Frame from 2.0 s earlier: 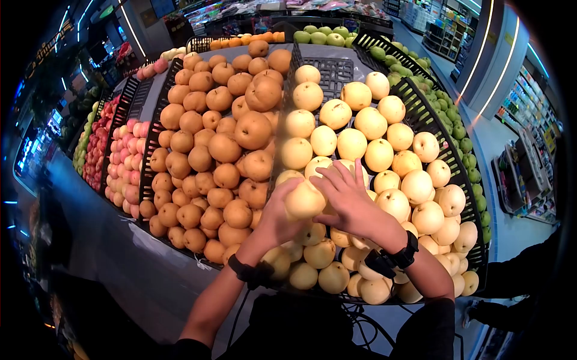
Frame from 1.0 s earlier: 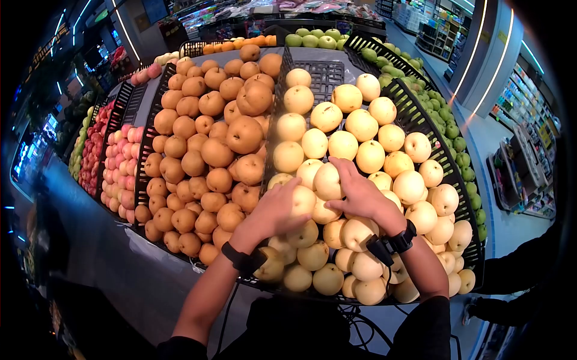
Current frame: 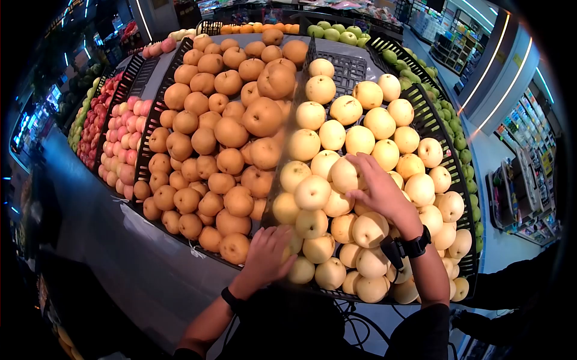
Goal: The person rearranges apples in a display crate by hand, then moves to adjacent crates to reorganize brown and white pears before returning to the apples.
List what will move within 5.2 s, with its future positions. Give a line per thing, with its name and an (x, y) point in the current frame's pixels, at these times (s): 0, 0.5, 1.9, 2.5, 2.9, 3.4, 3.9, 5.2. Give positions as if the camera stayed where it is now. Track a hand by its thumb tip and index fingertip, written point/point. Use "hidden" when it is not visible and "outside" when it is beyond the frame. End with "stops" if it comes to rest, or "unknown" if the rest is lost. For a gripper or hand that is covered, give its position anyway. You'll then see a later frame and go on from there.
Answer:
round cream pear: (370, 229) (370, 229) (370, 229) (369, 231) (370, 227) (370, 227) (370, 232) (376, 262)
left hand: (294, 256)/(290, 235) (291, 253)/(289, 243) (288, 266)/(287, 254) (283, 272)/(285, 259) (286, 269)/(288, 256) (287, 268)/(288, 256) (334, 270)/(346, 239) (347, 280)/(346, 251)
right hand: (350, 196)/(349, 157) (348, 198)/(350, 156) (363, 268)/(371, 260) (355, 249)/(381, 232) (355, 241)/(380, 225) (355, 244)/(384, 224) (356, 258)/(396, 222) (374, 248)/(396, 201)

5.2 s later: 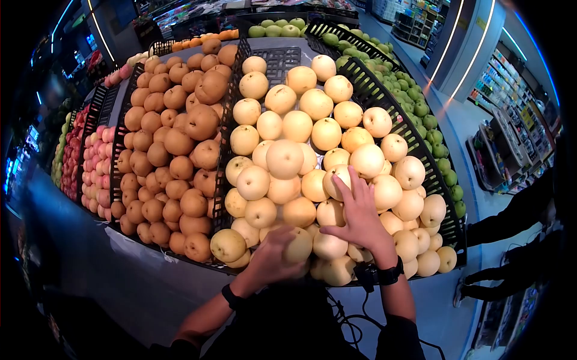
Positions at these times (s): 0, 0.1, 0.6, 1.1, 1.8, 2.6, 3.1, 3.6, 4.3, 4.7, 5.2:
oval pale yellow pear: (338, 183) (338, 183) (340, 183) (337, 183) (338, 184) (337, 184) (335, 184) (326, 163) (313, 202) stops
left hand: (303, 265)/(295, 235) (302, 269)/(295, 240) (305, 268)/(301, 236) (308, 268)/(303, 233) (328, 263)/(319, 223) (329, 261)/(318, 218) (333, 224)/(318, 179) (325, 203)/(312, 159) (304, 266)/(301, 231) (305, 264)/(302, 231) (306, 268)/(305, 236)
right hand: (323, 228)/(335, 176) (324, 219)/(336, 175) (337, 200)/(346, 162) (336, 202)/(343, 164) (336, 202)/(342, 163) (338, 203)/(343, 167) (331, 204)/(339, 164) (321, 181)/(331, 143) (309, 219)/(315, 181) (307, 222)/(308, 183) (309, 226)/(309, 186)

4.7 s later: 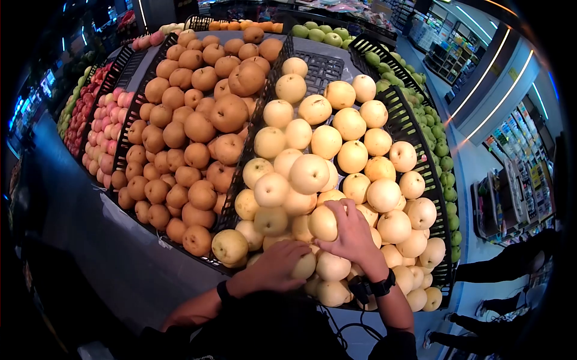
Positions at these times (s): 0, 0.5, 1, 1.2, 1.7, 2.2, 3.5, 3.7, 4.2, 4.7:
oval pale yellow pear: (325, 222) (327, 225) (329, 227) (329, 228) stops
left hand: (305, 281)/(309, 249) (304, 285)/(312, 255) (299, 285)/(314, 255) (299, 285)/(314, 255) (302, 287)/(316, 250) (300, 287)/(309, 245) (317, 280)/(321, 251) (321, 282)/(327, 252) (325, 280)/(334, 253) (337, 280)/(349, 249)
right hand: (317, 241)/(328, 204) (319, 246)/(328, 207) (319, 249)/(332, 208) (318, 250)/(335, 207) (320, 250)/(339, 213) (328, 255)/(349, 212) (342, 272)/(347, 261) (348, 284)/(355, 273) (312, 293)/(338, 280) (318, 289)/(352, 268)

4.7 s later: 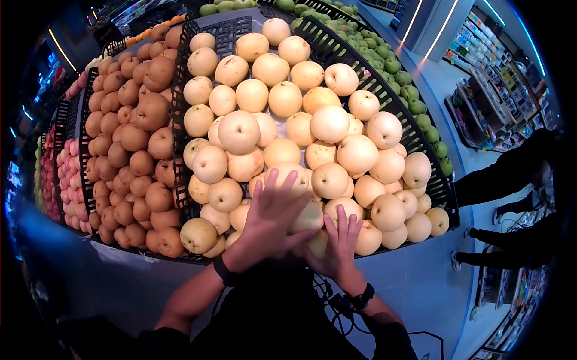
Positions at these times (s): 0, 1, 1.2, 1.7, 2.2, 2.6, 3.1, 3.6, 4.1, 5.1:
round brown pear: (166, 172) (166, 172) (166, 172) (166, 172) (166, 172) (166, 172) (166, 172) (166, 172) (166, 172) (166, 150)
left hand: (311, 233)/(309, 195) (274, 226)/(269, 211) (263, 226)/(260, 220) (251, 227)/(242, 226) (164, 229)/(157, 228) (152, 231)/(135, 214) (158, 218)/(143, 192) (159, 220)/(154, 202) (159, 221)/(153, 201) (162, 242)/(149, 199)
right hand: (302, 249)/(326, 215) (305, 245)/(322, 219) (314, 238)/(318, 226) (322, 217)/(320, 212) (311, 213)/(310, 208) (176, 221)/(178, 201) (151, 205)/(175, 179) (170, 225)/(170, 192) (161, 219)/(165, 194) (168, 170)/(168, 131)

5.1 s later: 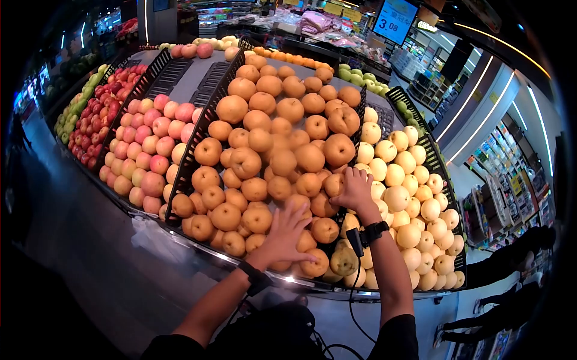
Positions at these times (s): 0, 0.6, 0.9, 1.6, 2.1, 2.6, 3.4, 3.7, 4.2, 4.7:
round brown pear: (336, 185) (339, 184) (338, 181) (312, 185) (311, 187) (283, 188) (279, 189) (279, 192) (274, 200) (273, 203)
right hand: (332, 202)/(345, 172) (327, 203)/(348, 169) (324, 191)/(338, 167) (303, 193)/(320, 178) (307, 198)/(317, 175) (278, 193)/(289, 183) (288, 177)/(279, 151) stops

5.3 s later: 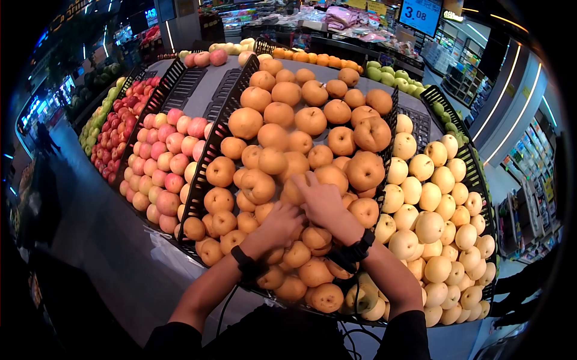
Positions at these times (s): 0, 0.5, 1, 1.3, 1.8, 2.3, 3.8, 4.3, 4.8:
russet brown pear: (296, 191) (294, 192) (292, 205) (293, 214) (291, 214) (289, 220) hidden hidden hidden
left hand: (291, 238)/(300, 219) (294, 234)/(293, 226) (297, 224)/(293, 191) (295, 233)/(292, 199) (299, 228)/(306, 204) (299, 236)/(295, 202) (313, 252)/(315, 225) stops
right hand: (304, 205)/(294, 177) (304, 206)/(294, 177) (298, 221)/(297, 186) (303, 228)/(304, 196) (308, 249)/(314, 212) (315, 252)/(315, 225) (346, 167)/(355, 142) (332, 226)/(335, 203) (336, 235)/(337, 207)

